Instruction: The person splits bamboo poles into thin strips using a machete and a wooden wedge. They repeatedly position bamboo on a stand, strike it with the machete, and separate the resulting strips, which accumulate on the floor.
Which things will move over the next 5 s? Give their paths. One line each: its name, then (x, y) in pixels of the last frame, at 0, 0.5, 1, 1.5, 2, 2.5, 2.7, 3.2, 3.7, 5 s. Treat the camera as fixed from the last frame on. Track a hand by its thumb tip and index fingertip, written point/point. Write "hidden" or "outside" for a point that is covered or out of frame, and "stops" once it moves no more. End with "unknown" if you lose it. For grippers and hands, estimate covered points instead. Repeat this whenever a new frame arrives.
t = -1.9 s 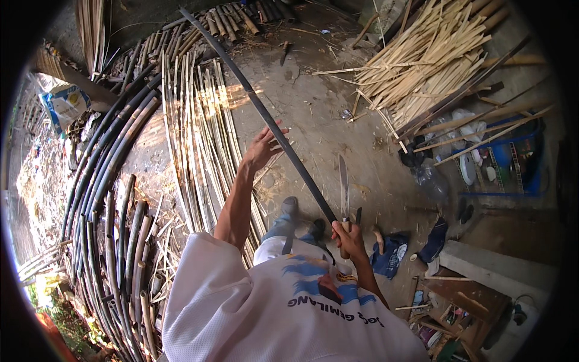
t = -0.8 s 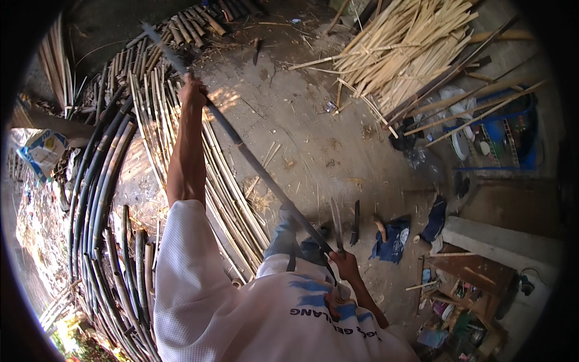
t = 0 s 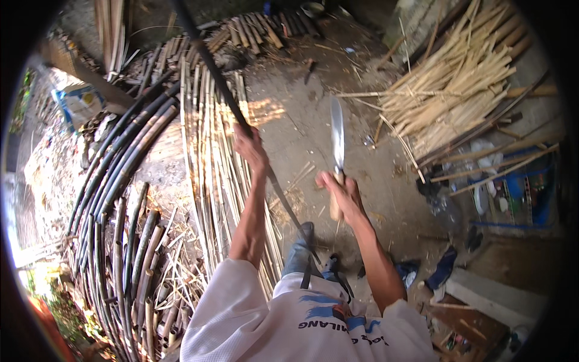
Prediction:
machete with wooden handle: (338, 158) (287, 141) (365, 213) (314, 312) (308, 264) (328, 178) (350, 162) (407, 86) (351, 120) hidden
long dark bamboo strip: (253, 145) (267, 162) (284, 271) (287, 282) (286, 274) (293, 253) (298, 256) (297, 215) (317, 228) (364, 310)
left hand: (237, 125)/(253, 130) (166, 175)/(203, 112) (259, 206)/(269, 179) (287, 235)/(287, 210) (292, 218)/(296, 194) (303, 175)/(310, 148) (317, 171)/(324, 138) (326, 138)/(312, 143) (285, 124)/(267, 84) unknown
right hand: (328, 175)/(324, 177) (269, 171)/(264, 165) (359, 261)/(327, 216) (351, 327)/(315, 304) (341, 283)/(303, 273) (347, 209)/(320, 212) (361, 189)/(329, 195) (385, 146)/(377, 110) (331, 143)/(349, 104) (319, 241)/(321, 232)

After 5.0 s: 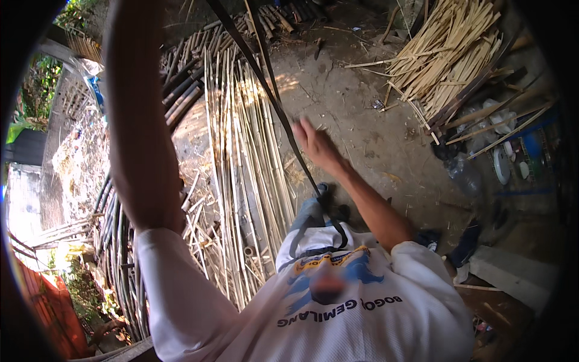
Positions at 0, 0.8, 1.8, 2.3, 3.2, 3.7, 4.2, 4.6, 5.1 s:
machete with wooden handle: hidden (284, 137) (289, 169) (286, 172) (308, 192) (306, 192) (315, 198) (291, 158) (284, 144)
long dark bamboo strip: (284, 122) (269, 117) (281, 148) (288, 159) (289, 160) (296, 171) (293, 167) (282, 134) (280, 122)
left hand: outside (266, 104)/(263, 105) (265, 139)/(259, 140) (274, 142)/(274, 146) (265, 141)/(263, 143) (294, 164)/(293, 168) (297, 163)/(296, 167) (267, 109)/(266, 110) (264, 95)/(263, 95)
right hand: (287, 139)/(293, 137) (287, 148)/(293, 148) (288, 180)/(295, 182) (283, 179)/(285, 186) (307, 198)/(313, 204) (304, 198)/(308, 204) (313, 202)/(317, 210) (293, 165)/(296, 173) (287, 147)/(289, 153)

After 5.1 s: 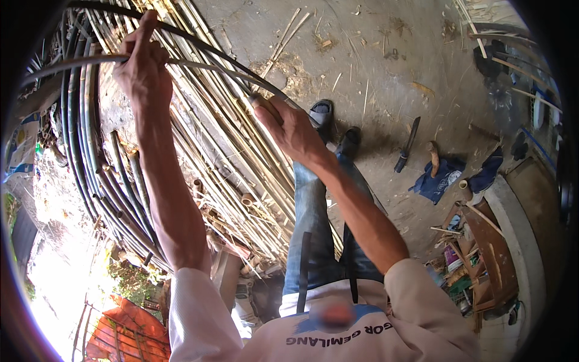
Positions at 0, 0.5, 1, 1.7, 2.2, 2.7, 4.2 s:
machete with wooden handle: (254, 99) (298, 122) (287, 123) (307, 130) (298, 86) (352, 136) (370, 171)
long dark bamboo strip: (226, 65) (271, 91) (274, 98) (269, 98) (276, 70) (360, 98) (351, 129)
left hand: (150, 21)/(151, 19) (230, 68)/(238, 67) (253, 78)/(258, 78) (256, 86)/(260, 89) (187, 7)/outside (290, 4)/outside (342, 117)/(344, 111)
right hand: (264, 112)/(270, 112) (299, 137)/(309, 139) (291, 143)/(293, 144) (310, 143)/(319, 148) (307, 115)/(322, 107) (356, 157)/(359, 159) (368, 183)/(373, 185)

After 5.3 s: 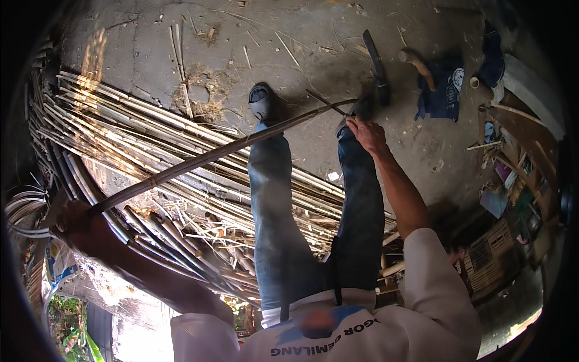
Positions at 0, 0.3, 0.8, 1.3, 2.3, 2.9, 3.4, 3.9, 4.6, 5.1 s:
machete with wooden handle: (333, 108) (340, 109) (355, 116) (487, 186) (479, 221) (457, 206) (441, 180) (446, 183) (470, 192) (460, 175)
long dark bamboo strip: (204, 158) (200, 154) (206, 157) (229, 179) (374, 231) (369, 201) (350, 149) (369, 137) (411, 141) (409, 112)
left hand: (48, 223)/(63, 225) (52, 244)/(71, 245) (47, 273)/(63, 267) (57, 290)/(53, 286) (455, 272)/(463, 261) (363, 216)/(354, 206) (321, 272)/(323, 267) (371, 276)/(367, 266) (369, 264)/(368, 257) (377, 271)/(377, 266)
right hand: (345, 122)/(354, 121) (348, 120)/(358, 119) (369, 135)/(378, 134) (476, 201)/(484, 190) (463, 249)/(464, 244) (447, 228)/(451, 220) (439, 199)/(442, 188) (443, 204)/(446, 195) (460, 210)/(460, 206) (454, 196)/(455, 189)

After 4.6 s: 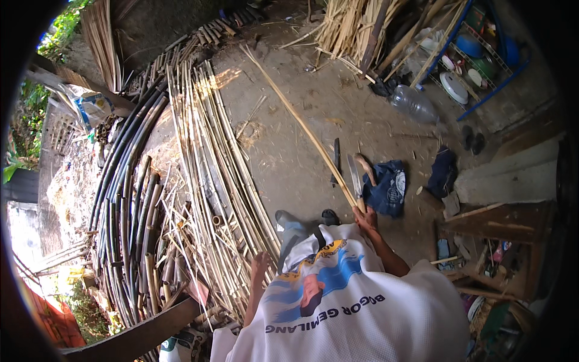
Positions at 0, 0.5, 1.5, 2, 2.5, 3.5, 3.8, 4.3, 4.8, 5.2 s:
machete with wooden handle: (356, 186) (361, 197) (378, 196) (373, 202) (347, 201) (364, 183) (365, 188) (366, 182) (367, 176) (380, 187)
long dark bamboo strip: (303, 125) (309, 123) (326, 142) (295, 130) stops
left hand: (265, 252)/(268, 254) (269, 272)/(271, 274) (269, 267)/(270, 268) (274, 269)/(276, 271) (270, 242)/(274, 244) (265, 232)/(269, 234) (259, 226)/(263, 229) (263, 231)/(266, 233) (282, 247)/(286, 247) (306, 275)/(309, 275)
right hand: (352, 207)/(356, 211) (357, 218)/(363, 221) (374, 209)/(374, 211) (370, 216)/(373, 220) (350, 212)/(359, 212) (363, 199)/(371, 204) (365, 210)/(373, 206) (372, 207)/(373, 201) (371, 186)/(379, 191) (388, 192)/(393, 189)

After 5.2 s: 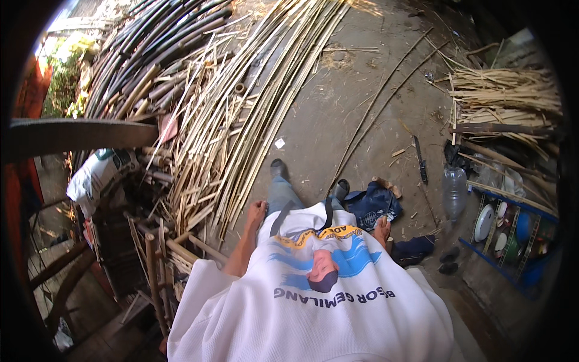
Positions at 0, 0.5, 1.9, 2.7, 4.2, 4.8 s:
machete with wooden handle: (380, 208) (335, 195) (302, 204) (366, 189) hidden (450, 333)
long bamboo strip with pale inner side: hidden hidden (287, 116) (288, 77) hidden (397, 231)
left hand: (266, 202)/(267, 204) (238, 200)/(240, 204) (252, 192)/(248, 191) (240, 171)/(233, 178) unknown
right hand: (380, 219)/(384, 221) (325, 208)/(325, 214) (294, 218)/(300, 222) (359, 187)/(356, 192) unknown

